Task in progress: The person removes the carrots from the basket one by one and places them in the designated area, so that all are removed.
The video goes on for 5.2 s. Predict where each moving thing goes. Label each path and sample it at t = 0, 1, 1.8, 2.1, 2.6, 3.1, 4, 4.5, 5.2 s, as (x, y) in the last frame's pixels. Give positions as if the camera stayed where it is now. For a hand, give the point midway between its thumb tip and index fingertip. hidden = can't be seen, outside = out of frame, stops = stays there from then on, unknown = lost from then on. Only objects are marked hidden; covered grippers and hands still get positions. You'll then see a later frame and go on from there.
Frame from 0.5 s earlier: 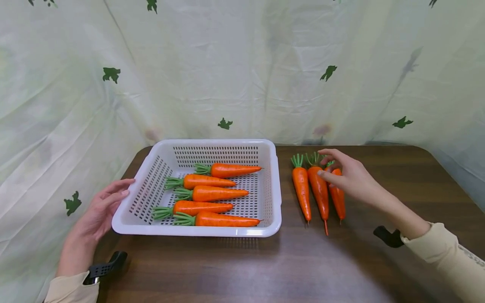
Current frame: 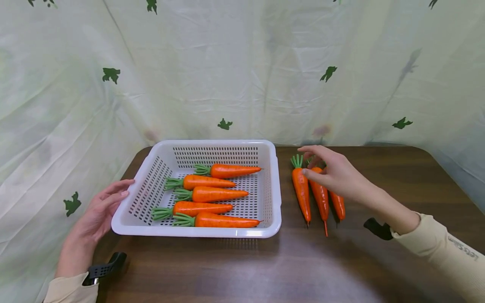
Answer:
orange carrot with green top: (230, 171) (230, 171) (230, 171) (230, 171) (230, 171) (230, 171) (226, 175) (224, 178) (209, 174)
right hand: (293, 162) (251, 163) (210, 145) (196, 145) (201, 158) (204, 166) (207, 175) (206, 175) (192, 169)

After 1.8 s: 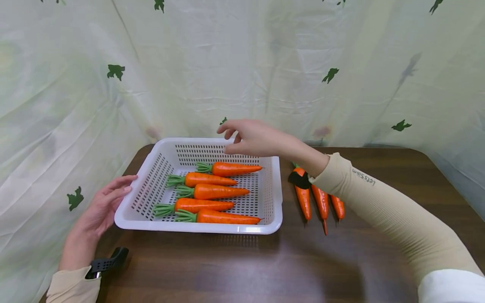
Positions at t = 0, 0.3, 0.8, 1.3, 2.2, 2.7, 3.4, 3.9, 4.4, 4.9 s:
orange carrot with green top: (232, 169) (232, 169) (232, 169) (232, 169) (228, 173) (225, 176) (211, 171) (207, 168) (210, 164) (219, 158)
right hand: (214, 142) (200, 142) (203, 155) (206, 164) (209, 173) (208, 173) (194, 166) (191, 161) (195, 155) (204, 145)

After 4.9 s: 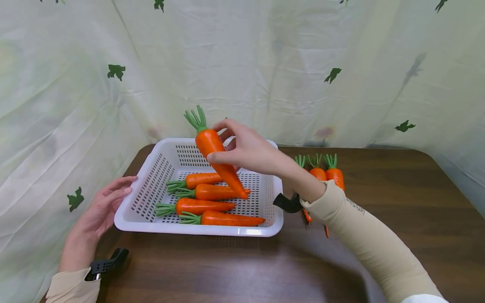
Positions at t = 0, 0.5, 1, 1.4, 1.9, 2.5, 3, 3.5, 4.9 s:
orange carrot with green top: (219, 160) (239, 163) (261, 165) (278, 166) (296, 172) (321, 179) (340, 182) (352, 181) (358, 189)
right hand: (203, 146) (224, 148) (246, 149) (264, 151) (284, 156) (309, 165) (328, 168) (341, 167) (345, 177)

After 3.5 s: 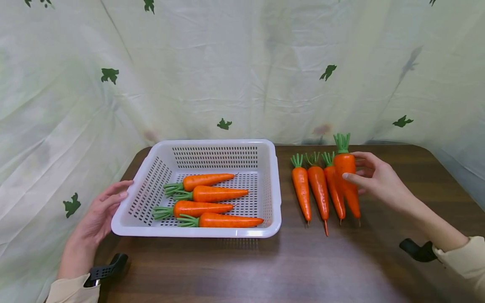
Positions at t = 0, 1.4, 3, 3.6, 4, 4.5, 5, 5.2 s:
orange carrot with green top: (348, 180) (354, 188) (357, 201) stops
right hand: (338, 165) (343, 175) (335, 166) (308, 168) (291, 168) (259, 169) (225, 165) (213, 163)

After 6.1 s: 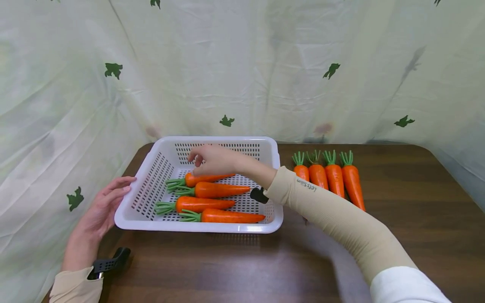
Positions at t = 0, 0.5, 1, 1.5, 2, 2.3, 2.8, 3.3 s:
orange carrot with green top: (216, 190) (216, 190) (216, 190) (216, 192) (212, 187) (208, 180) (203, 167) (202, 155)
right hand: (184, 169) (191, 184) (195, 188) (195, 190) (192, 183) (188, 176) (183, 161) (185, 143)

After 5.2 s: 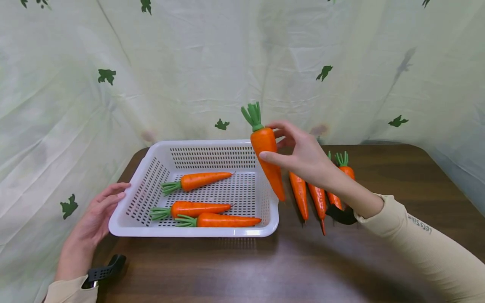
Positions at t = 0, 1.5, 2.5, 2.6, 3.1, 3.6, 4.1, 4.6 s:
orange carrot with green top: (268, 159) (347, 174) (368, 184) (369, 185) stops
right hand: (255, 142) (333, 154) (358, 168) (358, 169) (357, 175) (356, 175) (358, 174) (361, 168)

